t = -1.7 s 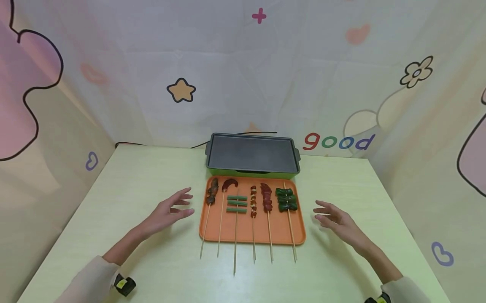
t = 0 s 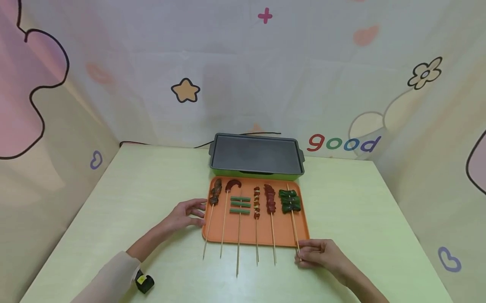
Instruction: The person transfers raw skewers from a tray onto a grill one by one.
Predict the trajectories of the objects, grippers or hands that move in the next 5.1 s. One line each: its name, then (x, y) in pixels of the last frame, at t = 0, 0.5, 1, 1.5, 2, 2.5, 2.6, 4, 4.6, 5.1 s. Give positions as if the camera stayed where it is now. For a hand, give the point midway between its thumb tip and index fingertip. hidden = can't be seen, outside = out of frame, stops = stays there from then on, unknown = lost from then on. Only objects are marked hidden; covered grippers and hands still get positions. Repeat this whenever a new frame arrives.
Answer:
green pepper skewer: (290, 202) (290, 202) (293, 201) (307, 195) (319, 182) (311, 152) (307, 150) (290, 151) stops
right hand: (297, 242) (299, 243) (306, 245) (314, 236) (319, 212) (312, 195) (308, 194) (299, 196) (289, 227) (281, 241)

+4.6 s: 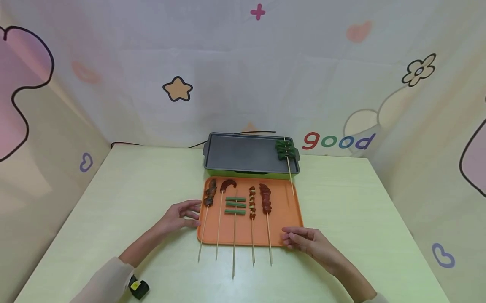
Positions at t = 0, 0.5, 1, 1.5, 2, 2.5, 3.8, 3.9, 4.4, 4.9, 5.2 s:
red meat skewer: (266, 200) (266, 200) (266, 200) (263, 200) (264, 200) (264, 198) (269, 151) stops
right hand: (285, 227) (277, 241) (273, 247) (272, 245) (274, 245) (277, 248) (271, 195) (271, 194) (273, 190) (275, 191) (277, 206)

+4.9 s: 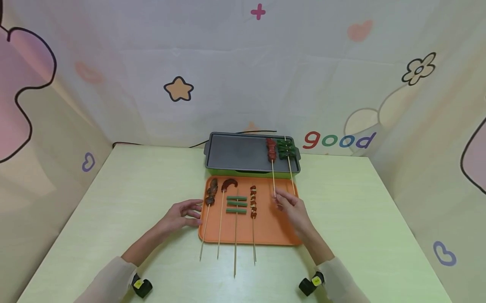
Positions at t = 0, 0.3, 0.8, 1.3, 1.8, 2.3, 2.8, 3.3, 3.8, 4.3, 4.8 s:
red and yellow chunk skewer: (253, 204) (253, 204) (253, 204) (253, 204) (253, 203) (255, 201) (255, 193) (259, 172) (262, 153) stops
right hand: (276, 190) (278, 205) (271, 235) (262, 243) (256, 244) (261, 242) (264, 241) (264, 220) (266, 195) (263, 183) (263, 184)

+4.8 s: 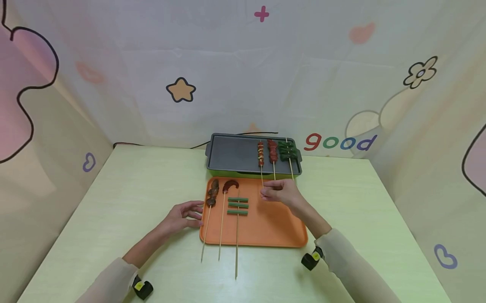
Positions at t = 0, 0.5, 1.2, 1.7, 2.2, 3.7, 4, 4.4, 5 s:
brown meat skewer: (213, 194) (213, 194) (213, 194) (213, 194) (213, 194) (207, 189) (195, 183) (190, 166) (216, 147)
left hand: (209, 208) (210, 209) (210, 208) (207, 211) (209, 238) (210, 235) (204, 228) (204, 212) (217, 198)
right hand: (265, 186) (271, 198) (303, 215) (301, 208) stops

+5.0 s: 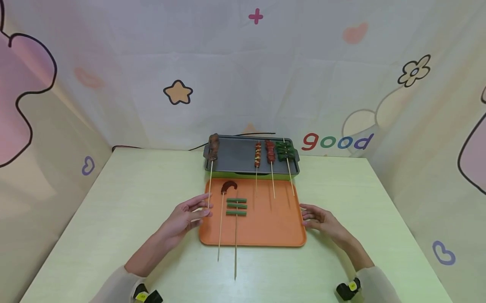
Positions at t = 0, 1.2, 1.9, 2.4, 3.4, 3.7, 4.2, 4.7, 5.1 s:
curved red tentacle skewer: (226, 185) (226, 185) (226, 185) (226, 185) (226, 185) (229, 184) (236, 169) (238, 150) (234, 146)
left hand: (215, 199) (215, 184) (216, 199) (219, 239) (225, 238) (224, 239) (227, 232) (233, 217) (234, 204)

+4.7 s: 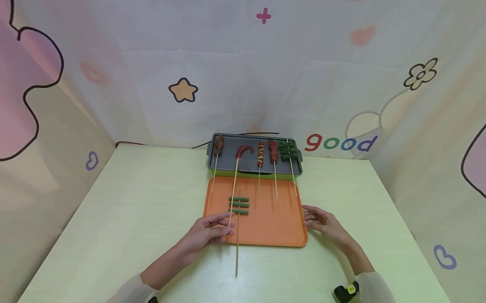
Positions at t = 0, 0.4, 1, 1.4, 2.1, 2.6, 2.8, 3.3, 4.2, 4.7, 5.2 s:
curved red tentacle skewer: (242, 149) (238, 145) (236, 147) (235, 145) (234, 143) stops
green bean skewer: (239, 205) (239, 205) (239, 205) (239, 205) (239, 205) (239, 205) (239, 205) (239, 205) (241, 201) (244, 189) (247, 167)
left hand: (235, 216) (237, 203) (237, 193) (236, 193) (237, 188) (237, 193) (234, 212) (237, 249) (244, 248) (242, 240) (247, 217)

